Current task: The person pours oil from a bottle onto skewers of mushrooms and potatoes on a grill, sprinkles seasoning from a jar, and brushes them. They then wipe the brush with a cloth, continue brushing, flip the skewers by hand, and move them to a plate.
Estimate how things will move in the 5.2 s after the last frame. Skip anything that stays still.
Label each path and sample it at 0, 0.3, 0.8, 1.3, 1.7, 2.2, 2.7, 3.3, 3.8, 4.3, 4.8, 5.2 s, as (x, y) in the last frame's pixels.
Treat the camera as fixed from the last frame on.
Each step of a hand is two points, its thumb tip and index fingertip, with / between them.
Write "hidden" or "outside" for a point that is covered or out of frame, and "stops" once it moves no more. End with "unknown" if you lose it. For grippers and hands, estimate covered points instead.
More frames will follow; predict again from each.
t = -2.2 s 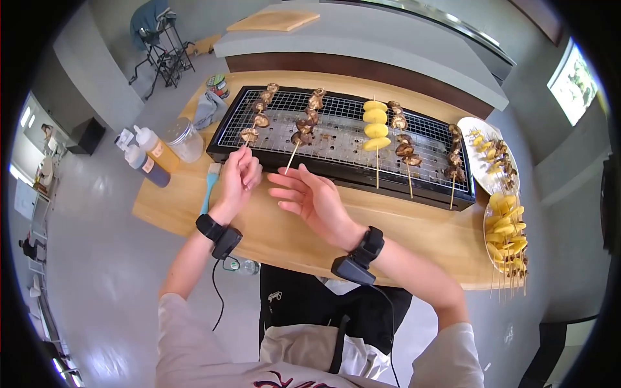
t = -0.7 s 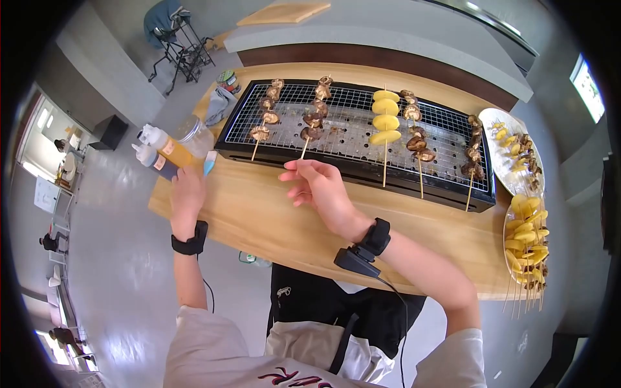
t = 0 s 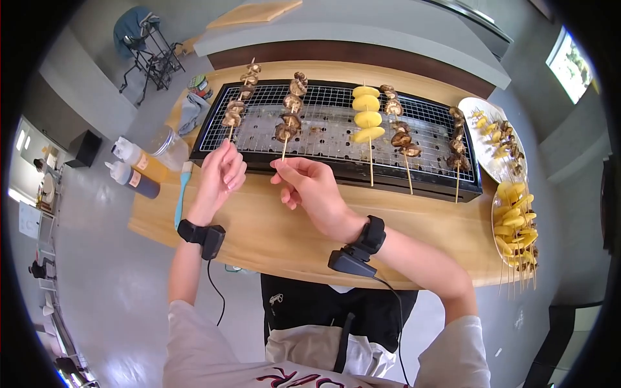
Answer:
mushroom skewer: (242, 95) (236, 109) (241, 108) (239, 111) (232, 114) (236, 112) (239, 112) (228, 117) (235, 98) stops
mushroom skewer: (293, 107) (306, 110) (293, 108) (296, 111) (295, 110) (268, 112) (287, 108) (284, 111) (293, 91) stops
left hand: (225, 138)/(223, 165) (219, 144)/(214, 170) (224, 148)/(221, 171) (223, 149)/(220, 172) (219, 149)/(216, 172) (221, 150)/(218, 176) (220, 150)/(214, 176) (226, 150)/(220, 177) (241, 179)/(236, 193) (267, 162)/(276, 178) (281, 131)/(292, 147) (262, 128)/(261, 153)
right hand: (281, 164)/(274, 171) (283, 160)/(269, 166) (283, 161)/(271, 165) (279, 168)/(269, 169) (279, 162)/(266, 167) (282, 159)/(265, 165) (282, 161)/(270, 165) (273, 167)/(269, 170) (296, 188)/(288, 195) (392, 177)/(374, 188) (398, 147)/(384, 161) (376, 166)/(361, 169)

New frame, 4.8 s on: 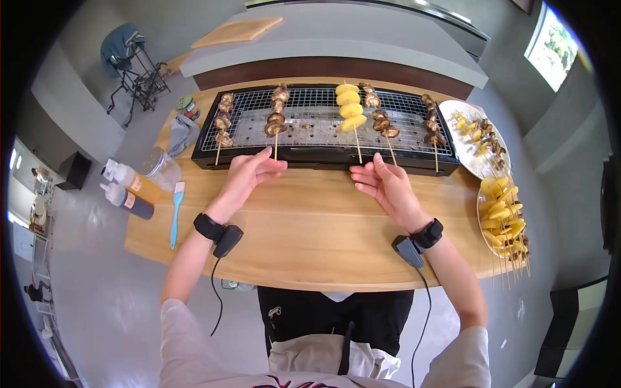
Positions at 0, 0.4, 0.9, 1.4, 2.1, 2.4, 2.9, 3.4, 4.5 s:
mushroom skewer: (223, 120) (223, 120) (223, 120) (223, 116) (235, 115) (237, 116) (247, 108) (231, 111) (241, 107)
mushroom skewer: (278, 110) (278, 110) (278, 110) (274, 107) (276, 109) (277, 109) (279, 105) (273, 107) (299, 107)
left hand: (268, 149)/(280, 163) (250, 146)/(250, 170) (215, 142)/(231, 163) (199, 145)/(222, 153) (227, 139)/(232, 158) (238, 140)/(242, 158) (234, 139)/(244, 156) (223, 141)/(230, 162) (222, 141)/(230, 157)
right hand: (379, 155)/(367, 169) (360, 175)/(345, 179) (280, 140)/(269, 155) (271, 150)/(264, 152) (270, 149)/(265, 154) (267, 151)/(263, 162) (270, 154)/(265, 167) (274, 149)/(274, 167) (277, 148)/(274, 167)

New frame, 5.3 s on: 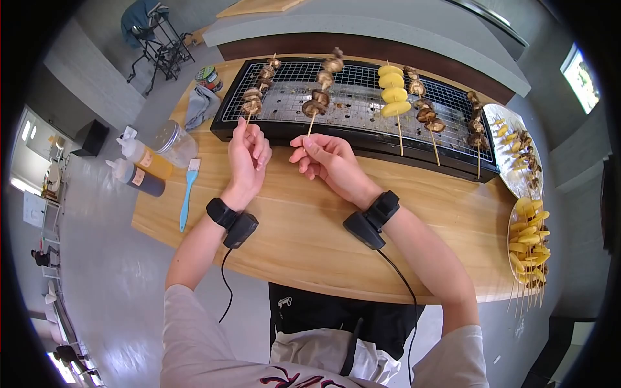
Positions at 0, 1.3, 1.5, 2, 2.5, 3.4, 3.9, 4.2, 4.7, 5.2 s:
mushroom skewer: (262, 86) (272, 85) (270, 86) (263, 85) (276, 87) (260, 87) stops
mushroom skewer: (324, 83) (320, 82) (319, 83) (311, 86) (323, 87) (323, 86) (318, 81) (310, 83) stops
potato slice skewer: (393, 90) (393, 90) (393, 90) (393, 90) (393, 90) (393, 90) (393, 90) (393, 90) (393, 90) (370, 86)
left hand: (243, 118)/(252, 140) (253, 121)/(256, 143) (251, 120)/(260, 141) (245, 118)/(259, 143) (246, 119)/(255, 140) (288, 124)/(316, 150) (296, 127)/(299, 144) (290, 122)/(293, 145) (424, 145)/(421, 169) (372, 130)/(371, 152)
right hand: (307, 138)/(292, 146) (310, 138)/(295, 145) (308, 137)/(296, 149) (307, 135)/(302, 154) (312, 132)/(308, 152) (415, 158)/(391, 163) (465, 152)/(440, 165) (453, 156)/(441, 167) (441, 161)/(423, 155) (434, 164)/(420, 155)

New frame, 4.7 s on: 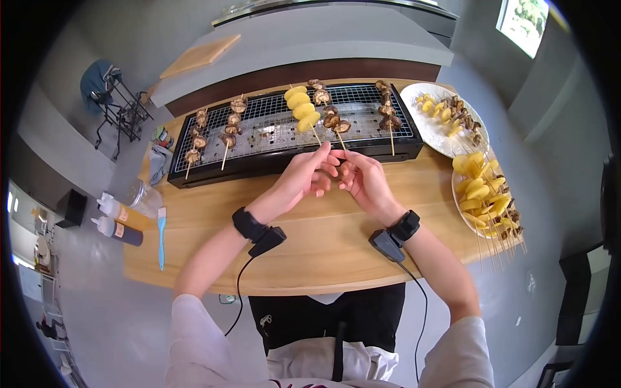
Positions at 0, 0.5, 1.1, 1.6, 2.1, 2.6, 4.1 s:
potato slice skewer: (302, 108) (281, 111) (278, 111) (272, 113) (270, 120) (273, 122) hidden
mushroom skewer: (327, 107) (329, 106) (338, 107) (331, 109) (337, 107) (360, 118) (348, 117)
left hand: (324, 144)/(331, 165) (281, 148)/(285, 166) (272, 152)/(273, 174) (277, 156)/(282, 175) (277, 161)/(277, 182) (280, 163)/(278, 184) unknown
right hand: (350, 153)/(334, 153) (343, 158)/(331, 155) (342, 157)/(329, 155) (342, 159)/(328, 155) (341, 158)/(330, 156) (345, 165)/(337, 165) (341, 170)/(332, 170)

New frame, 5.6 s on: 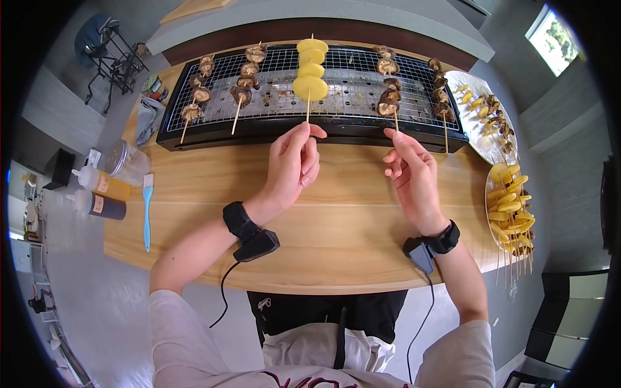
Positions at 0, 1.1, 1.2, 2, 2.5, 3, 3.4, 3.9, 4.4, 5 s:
dark mushroom skewer: (440, 91) (440, 91) (440, 91) (440, 91) (440, 91) (451, 89) (458, 87) (472, 95) (459, 89) (441, 86)
left hand: (305, 126)/(324, 137) (310, 128)/(314, 151) (308, 127)/(314, 151) (310, 127)/(317, 149) (312, 123)/(325, 154) (303, 120)/(325, 152) (308, 123)/(326, 153) (403, 125)/(411, 148) (408, 129)/(415, 135) (410, 127)/(408, 140)
right hand: (399, 138)/(386, 132) (405, 136)/(380, 134) (403, 136)/(379, 134) (400, 134)/(391, 145) (423, 136)/(401, 148) (460, 132)/(441, 128) (456, 137)/(441, 134) (464, 136)/(445, 138) (452, 135)/(435, 131) (443, 138)/(433, 132)

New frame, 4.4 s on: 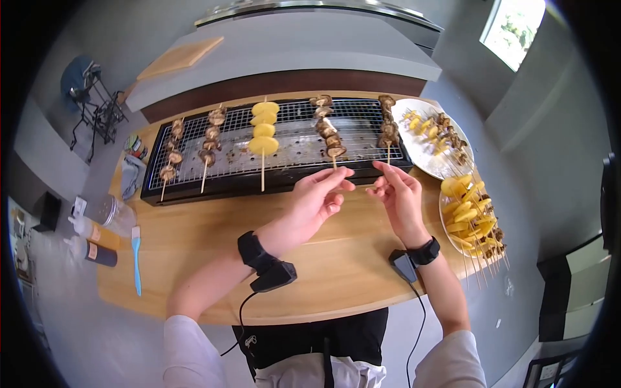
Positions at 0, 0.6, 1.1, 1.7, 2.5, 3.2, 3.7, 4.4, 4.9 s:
mushroom skewer: (327, 127) (319, 127) (319, 129) (319, 129) (322, 131) (343, 133) (344, 128) (325, 129) (331, 127)
dark mushroom skewer: (387, 122) (373, 125) (382, 125) (380, 127) (375, 125) (386, 123) (379, 124) stops
left hand: (343, 170)/(352, 173) (344, 168)/(347, 179) (339, 184)/(352, 198) (353, 357)/(381, 366) (331, 176)/(341, 197) (336, 176)/(334, 189) (335, 178)/(340, 189) (337, 180)/(344, 192) (339, 181)/(342, 191)

